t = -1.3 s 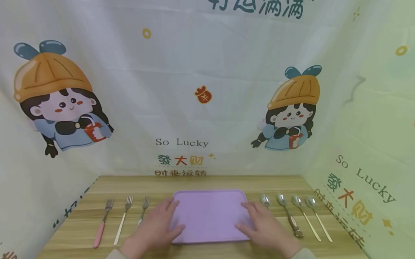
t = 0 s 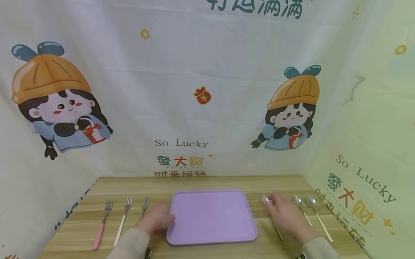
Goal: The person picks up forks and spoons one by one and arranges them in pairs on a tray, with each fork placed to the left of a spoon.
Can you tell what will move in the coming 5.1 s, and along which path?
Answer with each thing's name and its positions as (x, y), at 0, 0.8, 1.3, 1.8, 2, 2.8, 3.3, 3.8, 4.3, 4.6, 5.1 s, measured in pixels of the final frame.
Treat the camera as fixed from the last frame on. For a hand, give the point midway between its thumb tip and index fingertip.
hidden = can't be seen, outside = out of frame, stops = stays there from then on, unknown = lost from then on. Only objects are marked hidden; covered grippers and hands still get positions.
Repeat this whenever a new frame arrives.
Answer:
slim silver spoon: (272, 218) (272, 218) (273, 217) (273, 218) (274, 218) (272, 218) (271, 218) (271, 217) (261, 211) (255, 212) (245, 213)
right hand: (256, 193) (264, 211) (266, 213) (266, 213) (265, 212) (264, 213) (263, 213) (263, 211) (255, 208) (248, 208) (240, 210)

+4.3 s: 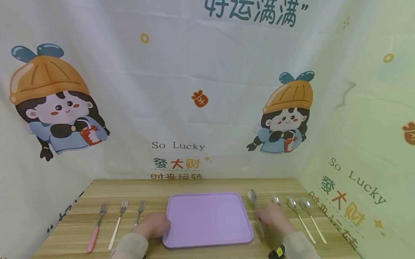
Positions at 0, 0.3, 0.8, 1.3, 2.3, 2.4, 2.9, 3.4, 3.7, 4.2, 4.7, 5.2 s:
slim silver spoon: (257, 214) (250, 214) (241, 216) stops
right hand: (251, 210) (244, 210) (236, 213) (236, 215) (236, 214) (236, 213) (249, 210) (269, 210) (276, 210) (278, 212) (278, 215) (275, 216)

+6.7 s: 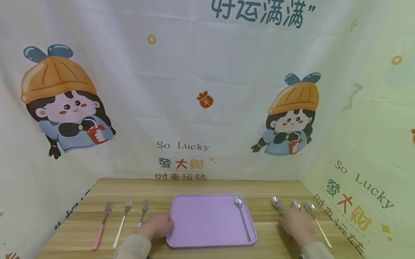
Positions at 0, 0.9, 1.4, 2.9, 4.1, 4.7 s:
spoon with brown cartoon handle: (284, 218) (260, 212) (245, 216) (233, 219) stops
right hand: (273, 216) (252, 211) (240, 213) (228, 217) (228, 216) (239, 209)

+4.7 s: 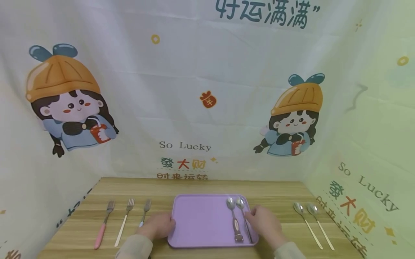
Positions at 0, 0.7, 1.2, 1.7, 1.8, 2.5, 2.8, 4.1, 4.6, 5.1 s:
spoon with pale gold handle: (309, 225) (309, 225) (309, 225) (308, 225) (308, 225) (307, 225) (307, 225) (306, 224) (299, 222) (292, 219)
right hand: (241, 210) (277, 212) (298, 212) (301, 222) (300, 223) (296, 225) stops

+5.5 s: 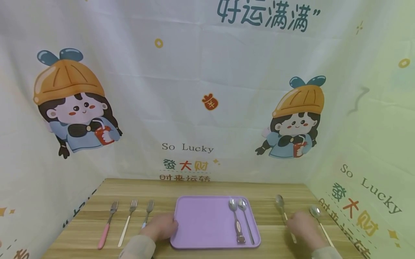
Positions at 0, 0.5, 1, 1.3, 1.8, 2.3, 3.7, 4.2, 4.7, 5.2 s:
spoon with pale gold handle: (287, 219) (275, 216) (259, 213) (246, 215) (233, 217) (229, 221) (226, 222) stops
right hand: (279, 219) (268, 215) (255, 212) (243, 213) (231, 215) (224, 218) (222, 220) (226, 214) (241, 212) (252, 216)

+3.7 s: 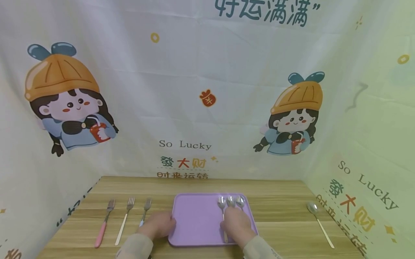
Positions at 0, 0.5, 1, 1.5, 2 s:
right hand: (220, 217) (224, 211) (239, 209) (250, 213) (272, 215)

